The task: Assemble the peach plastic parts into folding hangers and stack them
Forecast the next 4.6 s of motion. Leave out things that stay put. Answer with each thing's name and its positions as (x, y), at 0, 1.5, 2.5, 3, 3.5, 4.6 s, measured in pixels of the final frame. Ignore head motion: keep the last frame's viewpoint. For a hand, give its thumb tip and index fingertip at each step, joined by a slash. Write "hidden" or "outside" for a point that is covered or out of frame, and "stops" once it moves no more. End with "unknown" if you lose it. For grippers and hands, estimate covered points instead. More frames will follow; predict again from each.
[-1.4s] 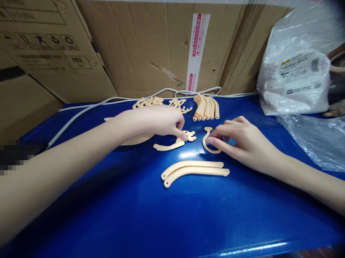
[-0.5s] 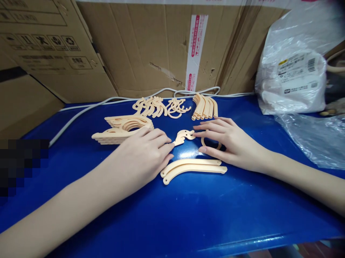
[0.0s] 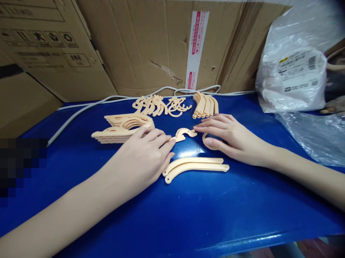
peach plastic hanger hook: (204, 139) (202, 141) (208, 121) stops
long curved peach hanger arm: (195, 166) (195, 166) (212, 181) (206, 194) (195, 163) (180, 148)
left hand: (174, 150)/(176, 141) (184, 179)/(172, 173) (187, 175)/(182, 179) (186, 188)/(181, 176) (182, 147)/(185, 145) (185, 151)/(177, 162)
right hand: (205, 141)/(192, 132) (211, 131)/(207, 132) (202, 130)/(205, 140) (202, 133)/(203, 142) stops

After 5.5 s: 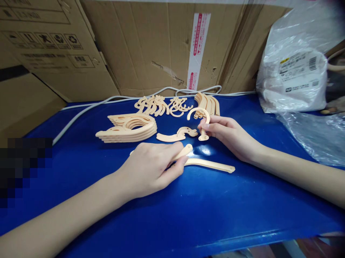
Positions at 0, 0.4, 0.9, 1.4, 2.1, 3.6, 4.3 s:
peach plastic hanger hook: (207, 118) (209, 118) (208, 120) (208, 119) (208, 122) (211, 124) (210, 126)
long curved peach hanger arm: (181, 153) (181, 149) (187, 147) (187, 145) (188, 150) (187, 152) (189, 154)
left hand: (184, 157)/(170, 169) (182, 153)/(180, 157) (187, 152)/(187, 151) (187, 152)/(187, 148) (191, 155)/(188, 148) (185, 154)/(186, 150) (191, 155)/(194, 142)
right hand: (201, 127)/(200, 131) (202, 131)/(205, 125) (202, 132)/(199, 120) (202, 132)/(200, 120) (201, 138)/(200, 121) (201, 138)/(201, 119) (203, 135)/(194, 120)

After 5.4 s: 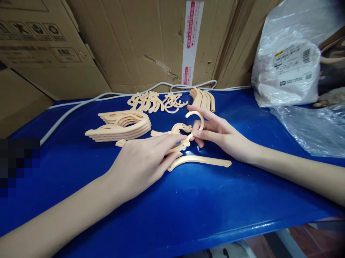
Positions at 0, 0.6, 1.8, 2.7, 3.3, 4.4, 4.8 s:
peach plastic hanger hook: (202, 122) (201, 121) (200, 123) (193, 127) (176, 124) (177, 125) (183, 130)
long curved peach hanger arm: (174, 150) (173, 150) (173, 150) (172, 152) (151, 170) (145, 176) (149, 179)
long curved peach hanger arm: (198, 159) (198, 159) (198, 159) (198, 159) (184, 161) (189, 152) (189, 153)
left hand: (176, 150)/(183, 141) (179, 151)/(188, 136) (177, 151)/(182, 148) (181, 150)/(177, 156) (177, 146)/(174, 147) (184, 146)/(177, 147) (184, 148)/(183, 150)
right hand: (195, 135)/(185, 107) (194, 133)/(183, 110) (192, 137)/(183, 112) (187, 147)/(180, 118) (186, 165)/(186, 159) (187, 160)/(192, 157) (187, 157)/(190, 152)

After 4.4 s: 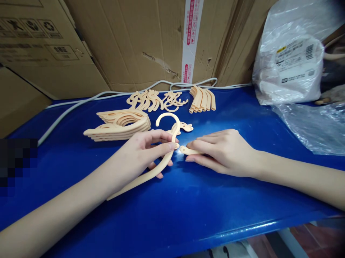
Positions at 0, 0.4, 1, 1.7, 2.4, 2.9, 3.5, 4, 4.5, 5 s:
peach plastic hanger hook: (177, 123) (184, 129) (179, 129) (182, 126) (186, 126) (185, 126) (186, 126) (190, 129) (195, 133) (191, 131)
long curved peach hanger arm: (146, 177) (149, 179) (148, 188) (147, 183) (152, 177) (176, 153) (171, 154) (172, 154) (175, 159) (174, 159)
long curved peach hanger arm: (190, 151) (190, 152) (189, 154) (188, 154) (187, 155) (189, 155) (190, 153) (201, 149) (201, 132) (194, 122)
left hand: (185, 146)/(178, 146) (185, 148)/(184, 150) (184, 149)/(179, 150) (186, 148)/(179, 153) (186, 150)/(183, 157) (186, 152)/(176, 167) (177, 156)/(168, 165) (178, 157)/(168, 166) (179, 162)/(172, 165) (178, 161)/(172, 164)
right hand: (188, 159)/(193, 156) (188, 157)/(191, 152) (187, 158)/(194, 152) (187, 162)/(191, 154) (188, 160)/(193, 157) (189, 160)/(194, 158) (188, 159)/(197, 158) (188, 161)/(197, 148) (189, 166)/(186, 119) (193, 147)/(187, 140)

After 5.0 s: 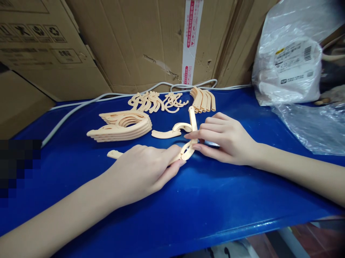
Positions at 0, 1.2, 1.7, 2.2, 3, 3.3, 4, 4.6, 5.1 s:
peach plastic hanger hook: (191, 132) (203, 124) (203, 126) (201, 128) (201, 128) (200, 123) (201, 124) (198, 125) (198, 125)
long curved peach hanger arm: (175, 158) (207, 150) (207, 148) (207, 149) (194, 148) (191, 149) (194, 146) (192, 148) (192, 149)
long curved peach hanger arm: (194, 123) (199, 117) (200, 121) (199, 122) (198, 124) (207, 117) (207, 116) (204, 117) (203, 116)
small peach hanger end piece: (176, 130) (176, 130) (178, 130) (175, 133) (171, 128) (165, 126) (165, 129) (170, 138) (179, 147)
small peach hanger end piece: (170, 135) (170, 135) (183, 133) (180, 135) (169, 135) stops
left hand: (179, 160)/(172, 164) (177, 152)/(178, 149) (180, 154)/(181, 135) (168, 145)/(177, 136) (154, 133)/(170, 127) (151, 123)/(162, 125) (170, 132)/(160, 135) (174, 139)/(166, 148) (178, 148)/(172, 159)
right hand: (193, 147)/(187, 140) (212, 125)/(200, 116) (207, 125)/(197, 121) (205, 124)/(195, 123) (197, 151)/(203, 148) (195, 153)/(198, 150) (195, 152)/(194, 144) (193, 152)/(188, 145) (194, 154)/(186, 145)

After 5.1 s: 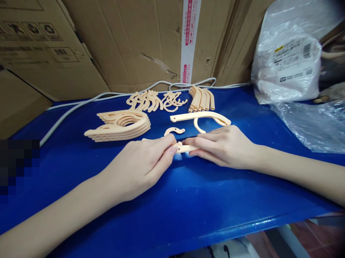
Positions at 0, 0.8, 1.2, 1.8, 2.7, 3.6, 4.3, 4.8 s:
peach plastic hanger hook: (196, 124) (196, 124) (196, 126) (192, 134) (194, 128) (193, 130) (193, 126) (187, 121)
long curved peach hanger arm: (190, 148) (190, 149) (190, 149) (187, 152) (188, 151) (188, 152) (189, 147) (191, 139)
long curved peach hanger arm: (201, 115) (202, 115) (201, 116) (196, 129) (199, 120) (199, 122) (198, 118) (188, 115)
small peach hanger end piece: (176, 146) (171, 149) (171, 150) (171, 156) (168, 154) (168, 155) (166, 154) (162, 149)
left hand: (176, 147)/(169, 158) (178, 153)/(167, 158) (176, 151)/(163, 157) (172, 155)/(158, 161) (173, 153)/(159, 158) (172, 154)/(156, 162) (170, 152)/(154, 164) (168, 146)/(151, 160)
right hand: (192, 154)/(184, 144) (192, 156)/(185, 146) (192, 154)/(187, 146) (189, 157)/(195, 159) (190, 156)/(192, 154) (190, 157)/(190, 154) (191, 152)/(190, 148) (200, 123)/(198, 128)

